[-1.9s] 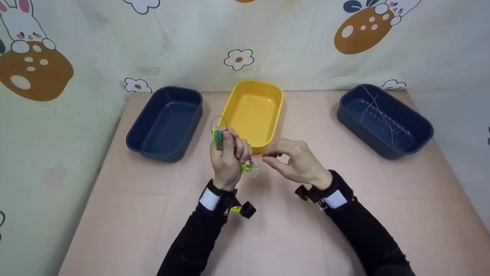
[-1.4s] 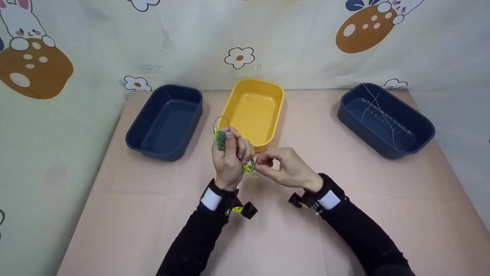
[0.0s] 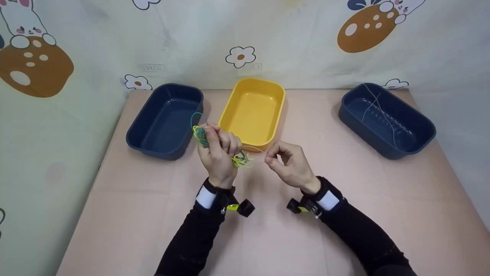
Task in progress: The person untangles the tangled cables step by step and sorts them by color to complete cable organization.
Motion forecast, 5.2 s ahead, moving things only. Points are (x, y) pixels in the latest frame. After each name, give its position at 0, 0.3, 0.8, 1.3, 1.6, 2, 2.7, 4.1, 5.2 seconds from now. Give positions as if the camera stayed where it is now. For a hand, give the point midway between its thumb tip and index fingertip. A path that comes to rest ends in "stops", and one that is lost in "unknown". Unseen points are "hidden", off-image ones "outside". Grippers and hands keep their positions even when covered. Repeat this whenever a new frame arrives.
bundle of green, yellow and white cables: (219, 147) (229, 149) (244, 156) (216, 147) (210, 145) (209, 147) (214, 144) (196, 133) (180, 128)
thin white cable: (247, 159) (250, 161) (260, 165) (241, 168) (244, 163) (244, 158) (243, 162) (247, 155) (248, 146)
left hand: (212, 132) (229, 136) (245, 144) (212, 132) (204, 130) (202, 132) (212, 129) (190, 117) (173, 112)
right hand: (264, 164) (261, 164) (263, 168) (268, 162) (274, 154) (276, 151) (283, 141) (272, 161) (288, 149)

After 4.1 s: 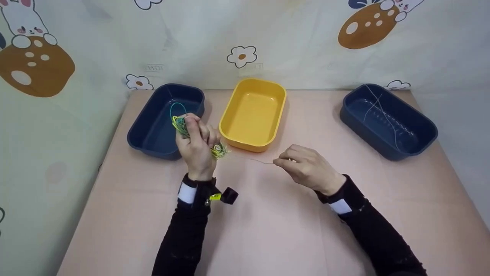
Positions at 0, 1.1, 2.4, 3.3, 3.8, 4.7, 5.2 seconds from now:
bundle of green, yellow and white cables: (198, 136) (182, 132) (190, 135) (193, 137) (193, 136) (197, 136) (204, 138)
thin white cable: (248, 159) (249, 145) (267, 156) (303, 144) (342, 128) (380, 113) (377, 115)
left hand: (192, 120) (175, 115) (184, 119) (188, 120) (189, 119) (193, 119) (199, 122)
right hand: (273, 164) (288, 152) (305, 155) (325, 154) (357, 146) (397, 134) (392, 145)

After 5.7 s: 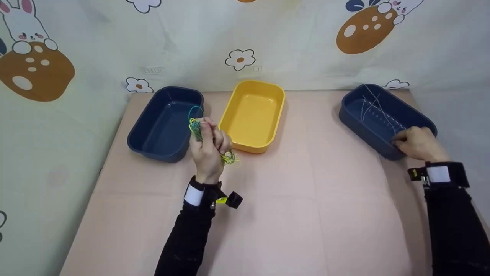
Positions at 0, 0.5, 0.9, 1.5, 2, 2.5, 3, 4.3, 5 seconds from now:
bundle of green, yellow and white cables: (211, 142) (225, 144) (234, 147) (245, 153) (247, 154) (242, 154) (229, 148) (249, 156) (221, 146)
left hand: (207, 127) (224, 131) (234, 134) (244, 140) (246, 141) (239, 139) (222, 134) (248, 142) (216, 132)
right hand: (391, 143) (342, 129) (294, 143) (264, 165) (265, 170) (266, 168) (266, 165) (266, 168) (278, 170)

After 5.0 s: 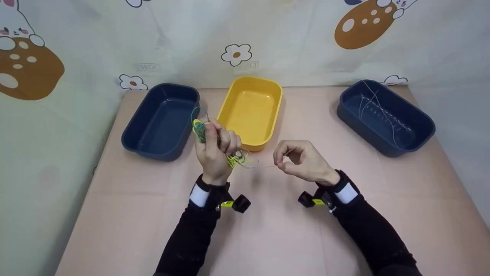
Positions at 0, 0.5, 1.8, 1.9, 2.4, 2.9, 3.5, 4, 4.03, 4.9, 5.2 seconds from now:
bundle of green, yellow and white cables: (217, 145) (209, 141) (198, 138) (197, 135) (197, 135) (197, 141) (193, 132) (192, 133) (193, 133) (196, 132) (192, 134)
thin white cable: (259, 166) (246, 160) (240, 153) (239, 151) (240, 152) (240, 157) (240, 149) stops
left hand: (212, 130) (201, 125) (188, 119) (187, 117) (186, 118) (187, 122) (184, 114) (184, 114) (184, 114) (189, 113) (185, 115)
right hand: (276, 169) (270, 167) (269, 164) (268, 165) (273, 166) (273, 170) (276, 165) (275, 162) (275, 161) (281, 160) (280, 163)

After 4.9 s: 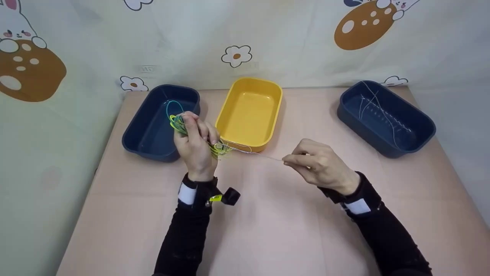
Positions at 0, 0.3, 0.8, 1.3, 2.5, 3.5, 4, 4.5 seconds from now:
bundle of green, yellow and white cables: (197, 136) (193, 138) (174, 146) (176, 144) (185, 145) (183, 142) (167, 142) (167, 142)
thin white cable: (243, 152) (242, 154) (245, 164) (250, 164) (263, 162) (268, 160) (285, 155) (309, 144)
left hand: (190, 118) (186, 120) (161, 129) (159, 128) (169, 128) (167, 126) (153, 125) (148, 126)
right hand: (281, 164) (279, 167) (288, 177) (295, 175) (311, 171) (319, 167) (337, 160) (355, 152)

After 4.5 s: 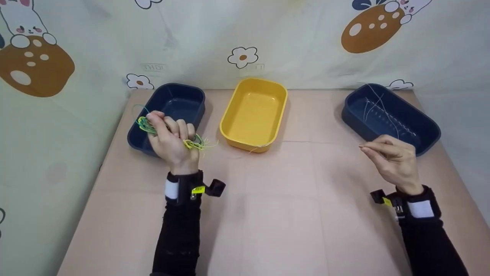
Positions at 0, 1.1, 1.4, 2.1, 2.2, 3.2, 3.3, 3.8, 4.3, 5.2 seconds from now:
bundle of green, yellow and white cables: (171, 134) (177, 134) (177, 134) (179, 134) (179, 135) (181, 135) (181, 135) (182, 136) (190, 138) (202, 147)
thin white cable: (312, 143) (387, 112) (390, 111) (385, 111) stops
left hand: (153, 118) (160, 117) (161, 117) (163, 117) (164, 116) (166, 117) (165, 117) (167, 117) (174, 121) (189, 129)
right hand: (359, 151) (410, 131) (414, 132) (395, 147) (395, 147) (395, 148) (395, 148) (394, 139) (366, 135) (268, 168)

